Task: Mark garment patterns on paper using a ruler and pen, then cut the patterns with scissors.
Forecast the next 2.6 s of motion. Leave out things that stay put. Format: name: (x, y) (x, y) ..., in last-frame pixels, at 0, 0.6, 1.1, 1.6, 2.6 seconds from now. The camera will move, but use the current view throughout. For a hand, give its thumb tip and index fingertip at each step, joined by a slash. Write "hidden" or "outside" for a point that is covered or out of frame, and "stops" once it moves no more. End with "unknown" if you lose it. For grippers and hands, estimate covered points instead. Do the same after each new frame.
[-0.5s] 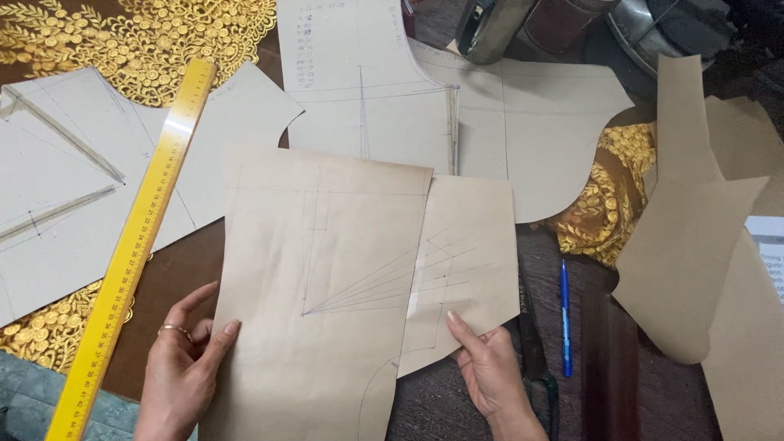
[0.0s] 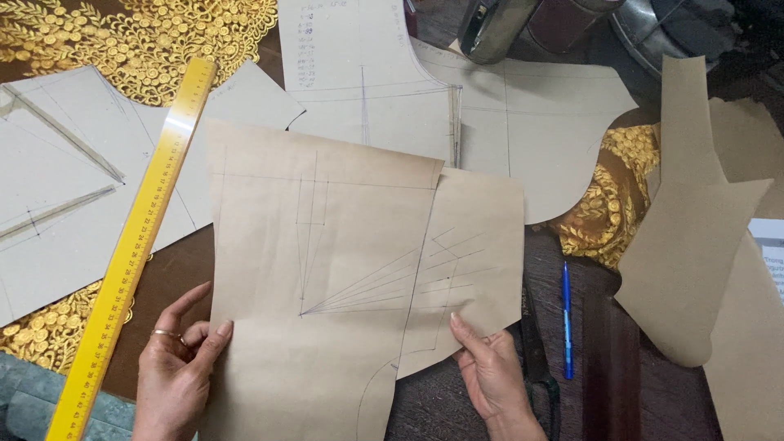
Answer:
left hand: (226, 326)/(208, 286) (241, 330)/(246, 306) (236, 329)/(238, 305) (347, 325)/(342, 281) (428, 297)/(420, 281)
right hand: (452, 319)/(451, 299) (449, 319)/(452, 295) (452, 322)/(460, 292) (446, 323)/(454, 294) (440, 307)/(443, 284)

